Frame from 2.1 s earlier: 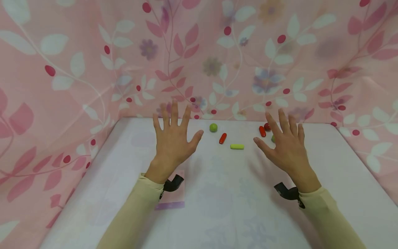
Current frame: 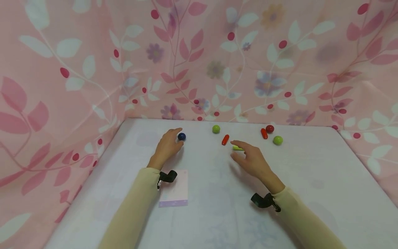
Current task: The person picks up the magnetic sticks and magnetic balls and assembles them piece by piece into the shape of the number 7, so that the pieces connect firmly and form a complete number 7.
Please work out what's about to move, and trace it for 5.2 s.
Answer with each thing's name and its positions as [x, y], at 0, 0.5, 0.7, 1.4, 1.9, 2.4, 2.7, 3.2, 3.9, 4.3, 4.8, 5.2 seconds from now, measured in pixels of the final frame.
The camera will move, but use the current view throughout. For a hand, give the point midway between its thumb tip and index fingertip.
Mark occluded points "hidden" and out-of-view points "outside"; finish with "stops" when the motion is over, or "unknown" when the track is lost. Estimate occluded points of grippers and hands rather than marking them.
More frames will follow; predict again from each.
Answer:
blue magnetic ball: [182, 137] [182, 137] [182, 137] [185, 137] [196, 146] [206, 159] [208, 169] [212, 179] stops
left hand: [180, 135] [183, 136] [183, 137] [186, 138] [197, 148] [206, 162] [209, 172] [213, 181] [213, 182] stops
right hand: [230, 150] [231, 166] [232, 166] [234, 163] [235, 160] [239, 153] [235, 140] [224, 128] [218, 126] [216, 127] [216, 131] [217, 130]

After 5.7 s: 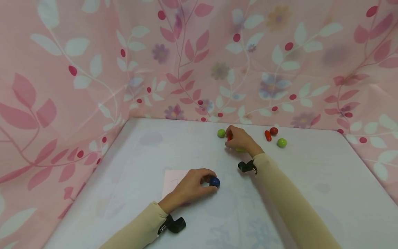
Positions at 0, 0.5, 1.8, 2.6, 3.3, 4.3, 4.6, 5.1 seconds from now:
red magnetic stick: [229, 139] [232, 140] [235, 142] [233, 166] [230, 177] [226, 183] stops
right hand: [225, 139] [229, 141] [232, 142] [230, 166] [227, 178] [222, 186] stops

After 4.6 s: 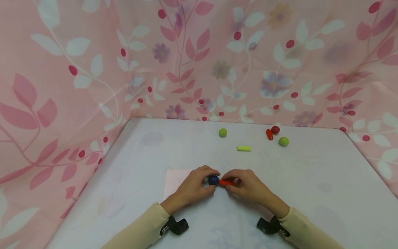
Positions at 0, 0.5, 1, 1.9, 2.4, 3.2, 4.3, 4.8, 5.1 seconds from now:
right hand: [223, 185] [222, 186] [222, 185] [225, 182] [229, 177] [238, 152] [225, 129] stops

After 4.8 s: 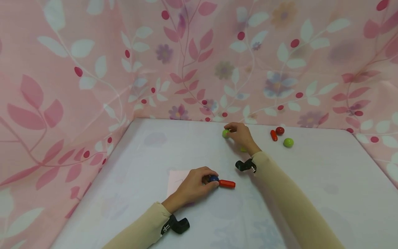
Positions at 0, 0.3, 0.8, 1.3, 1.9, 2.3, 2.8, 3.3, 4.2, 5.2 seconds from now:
green magnetic ball: [226, 133] [228, 133] [229, 130] [233, 132] [238, 140] [244, 149] [247, 162] [247, 170] [242, 180] hidden
right hand: [224, 131] [227, 131] [228, 128] [232, 130] [238, 139] [243, 147] [245, 162] [246, 171] [242, 180] unknown

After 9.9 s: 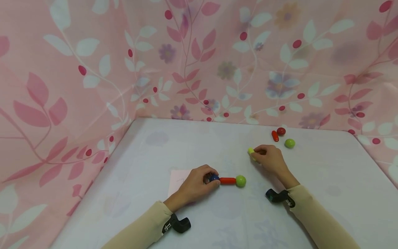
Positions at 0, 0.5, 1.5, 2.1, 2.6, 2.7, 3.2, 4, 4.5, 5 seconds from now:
yellow-green magnetic stick: [252, 154] [252, 157] [253, 159] [254, 162] [252, 170] [251, 174] [245, 185] [237, 189] stops
right hand: [252, 154] [252, 157] [253, 157] [254, 159] [252, 168] [251, 172] [245, 184] [239, 188] stops

